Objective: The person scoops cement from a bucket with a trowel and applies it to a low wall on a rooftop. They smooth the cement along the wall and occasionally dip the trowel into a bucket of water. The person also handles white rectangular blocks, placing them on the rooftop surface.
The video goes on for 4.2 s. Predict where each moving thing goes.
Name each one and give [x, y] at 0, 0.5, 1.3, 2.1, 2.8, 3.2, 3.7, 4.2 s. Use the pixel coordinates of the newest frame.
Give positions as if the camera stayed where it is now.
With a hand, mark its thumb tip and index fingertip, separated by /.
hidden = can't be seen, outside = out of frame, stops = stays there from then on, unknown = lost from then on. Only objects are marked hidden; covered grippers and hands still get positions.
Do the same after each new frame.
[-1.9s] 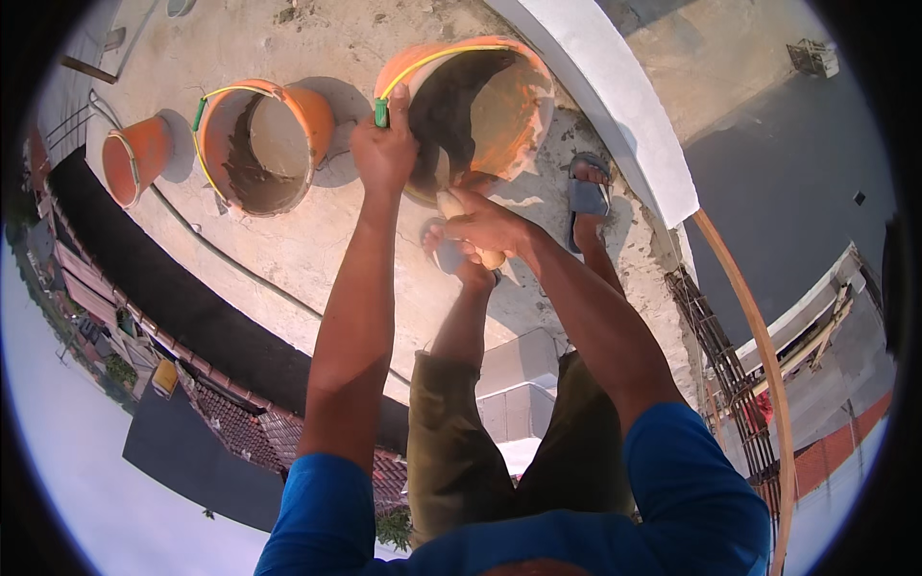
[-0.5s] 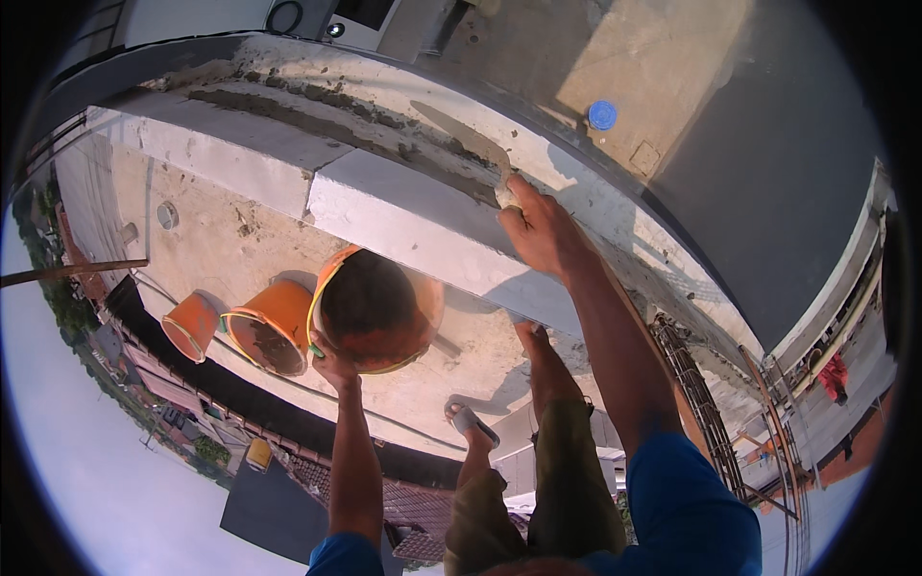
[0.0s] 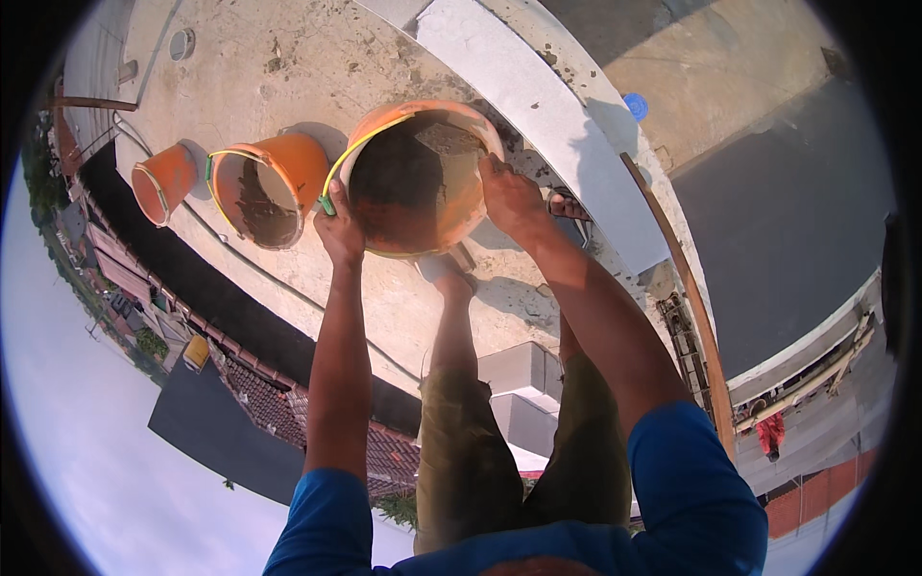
metal trowel with wooden handle: [458, 144] [447, 209] [410, 229] [714, 38] [613, 58] [572, 59] [490, 6] [529, 25]
left hand: [334, 180]/[350, 185] [353, 176]/[367, 200] [332, 184]/[360, 194] [328, 188]/[343, 193] [339, 176]/[357, 186] [338, 177]/[354, 191] [339, 185]/[353, 196] [332, 181]/[335, 192]
right hand: [492, 186]/[490, 167] [460, 254]/[452, 226] [425, 286]/[412, 262] [694, 70]/[692, 63] [626, 112]/[627, 104] [589, 84]/[595, 89] [538, 30]/[532, 30] [572, 56]/[562, 40]

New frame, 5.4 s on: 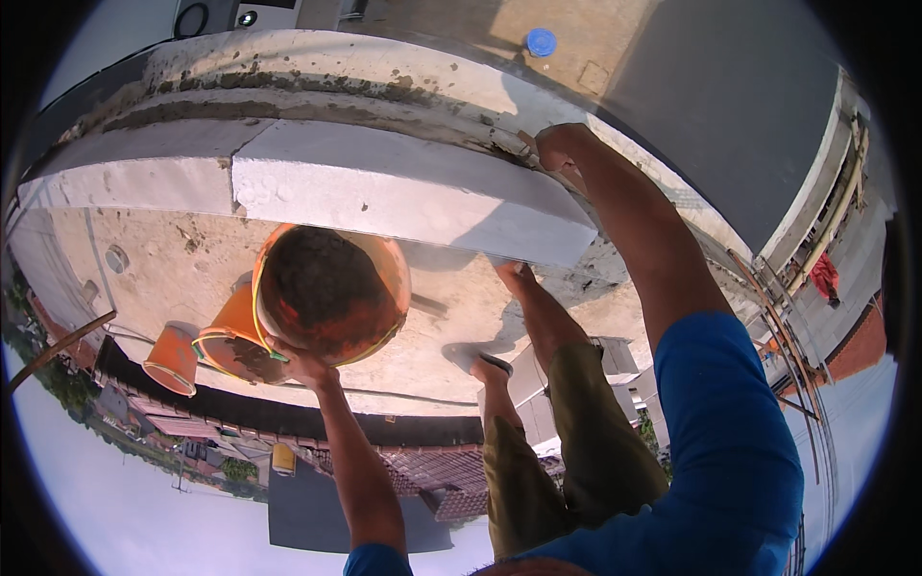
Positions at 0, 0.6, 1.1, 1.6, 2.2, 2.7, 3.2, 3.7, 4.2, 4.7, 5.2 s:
orange mortar bucket with yellow handle: [333, 292] [332, 293] [336, 290] [331, 286] [322, 289] [319, 283] [324, 284] [314, 282] [290, 323] [447, 425] [535, 384]
metal trowel with wooden handle: [516, 140] [386, 102] [394, 130] [322, 108] [194, 109] [306, 327] [397, 273] [475, 279] [474, 419] [491, 424] [542, 380]
left hand: [268, 336]/[289, 334] [272, 344]/[286, 336] [276, 335]/[291, 329] [280, 330]/[308, 324] [261, 323]/[279, 316] [255, 318]/[276, 313] [253, 314]/[276, 310] [244, 295]/[264, 292] [311, 360]/[313, 350] [452, 473]/[447, 437] [361, 485]/[356, 465]
right hand: [568, 159]/[565, 162] [421, 97]/[424, 96] [463, 142]/[435, 115] [359, 103]/[367, 102] [231, 101]/[239, 99] [381, 339]/[375, 306] [456, 287]/[446, 267] [518, 302]/[514, 283] [474, 437]/[480, 422] [454, 456]/[458, 435] [514, 402]/[517, 388]

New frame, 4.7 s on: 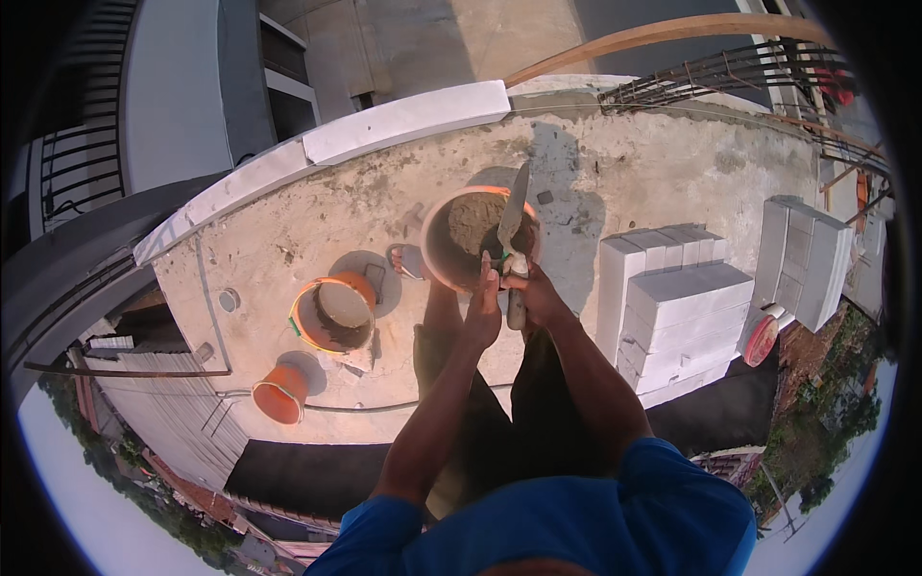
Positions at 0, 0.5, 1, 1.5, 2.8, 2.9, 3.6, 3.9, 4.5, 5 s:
orange mortar bucket with yellow handle: [480, 240] [593, 244] stops
metal trowel with wooden handle: [513, 219] [589, 228] [591, 277] [675, 327] [663, 339] [667, 340] [611, 417] [594, 438] [632, 412] [679, 344]
left hand: [495, 274]/[489, 261] [445, 402]/[445, 396] [365, 384]/[359, 377] unknown
right hand: [503, 276]/[501, 258] [577, 262]/[576, 253] [593, 324]/[600, 319] [654, 366]/[661, 364] [643, 370]/[649, 367] [642, 375]/[648, 371] [575, 445]/[583, 444] [560, 460]/[567, 461] [598, 443]/[607, 442] [659, 383]/[666, 373]

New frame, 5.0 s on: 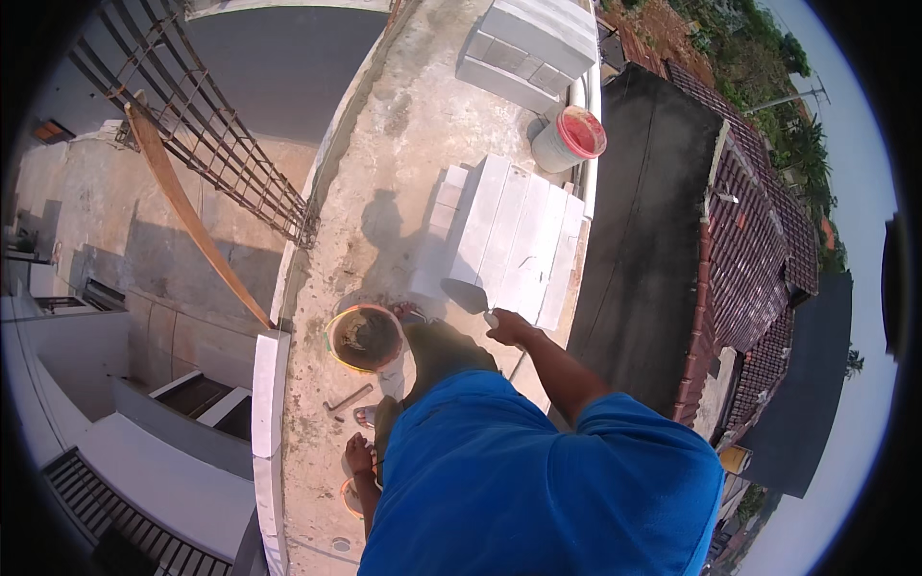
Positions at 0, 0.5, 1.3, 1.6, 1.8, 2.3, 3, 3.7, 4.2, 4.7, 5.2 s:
orange mortar bucket with yellow handle: [366, 337] [366, 337] [379, 319] [370, 295] [367, 242] [389, 121] [452, 42] [552, 75] [558, 90] [562, 87] [563, 85]
metal trowel with wooden handle: [470, 300] [505, 286] [548, 383] [529, 371] [520, 355] [513, 268] [492, 233] [578, 130] [569, 141] [578, 139] [574, 124]
left hand: [357, 432]/[359, 433] [324, 380]/[324, 381] [361, 325]/[358, 339] [344, 307]/[349, 323] [326, 267]/[333, 282] [337, 147]/[333, 152] [406, 36]/[403, 43] [518, 60]/[510, 66] [529, 74]/[522, 80] stops
right hand: [489, 334]/[493, 316] [516, 325]/[523, 320] [554, 413]/[560, 408] [532, 401]/[537, 398] [519, 384]/[525, 383] [500, 300]/[504, 301] [482, 237]/[475, 247] [578, 134]/[577, 143] [573, 147]/[570, 152] [582, 144]/[581, 150] [586, 131]/[580, 137]

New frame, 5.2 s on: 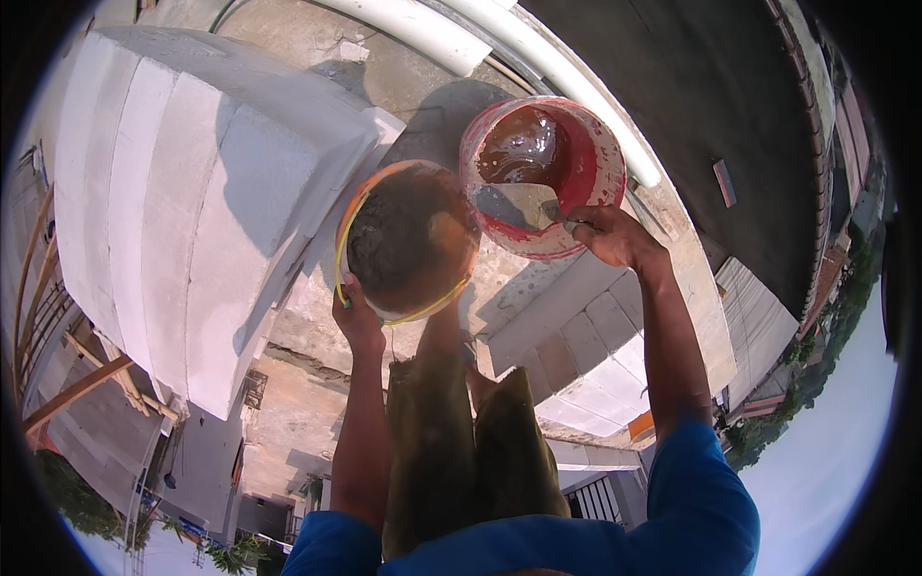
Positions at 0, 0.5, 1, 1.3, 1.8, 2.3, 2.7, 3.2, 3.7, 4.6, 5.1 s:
orange mortar bucket with yellow handle: [409, 240] [407, 243] [405, 245] [410, 235] [412, 240] [411, 234] [406, 238] [401, 267] [474, 472] outside [552, 573]
metal trowel with wooden handle: [524, 207] [537, 158] [533, 150] [482, 228] [521, 174] [544, 161] [528, 161] [436, 245] [463, 433] [524, 543] [539, 536]
left hand: [348, 274]/[360, 273] [346, 279]/[358, 280] [344, 286]/[352, 279] [347, 276]/[354, 271] [352, 274]/[357, 273] [355, 264]/[355, 261] [350, 271]/[349, 264] [369, 325]/[363, 315] [417, 501]/[419, 487] [544, 574]/[552, 571] [573, 565]/[579, 563]
right hand: [575, 231]/[566, 216] [552, 194]/[551, 190] [543, 187]/[536, 192] [521, 278]/[526, 256] [552, 206]/[558, 193] [548, 189]/[550, 181] [545, 209]/[545, 198] [468, 282]/[475, 260] [489, 463]/[497, 446] [493, 552]/[499, 539] [503, 547]/[513, 536]

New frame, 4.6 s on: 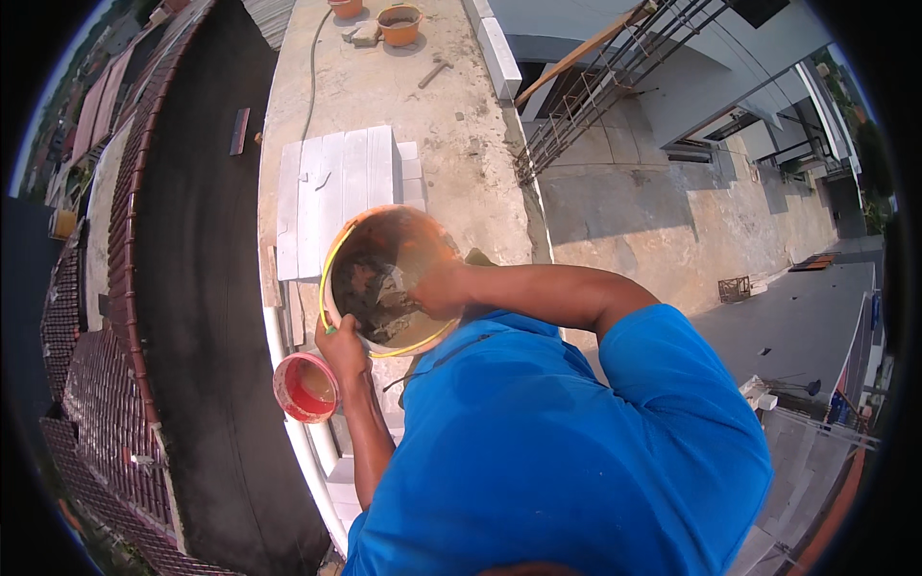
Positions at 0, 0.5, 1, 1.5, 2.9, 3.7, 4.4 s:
orange mortar bucket with yellow handle: [392, 281] [416, 172] [442, 54] [442, 3] [442, 34] [432, 37] [444, 38]
metal trowel with wooden handle: [392, 292] [424, 202] [458, 73] [443, 20] [483, 122] [500, 108] [500, 112]
left hand: [351, 321]/[345, 314] [369, 200]/[365, 192] [396, 76]/[392, 71] outside [421, 28]/[425, 29] [408, 36]/[409, 40] [415, 55]/[425, 47]
right hand: [426, 301]/[422, 293] [464, 225]/[455, 216] [466, 88]/[469, 95] [448, 31]/[450, 36] [470, 119]/[467, 129] [485, 110]/[485, 115] [485, 115]/[485, 118]

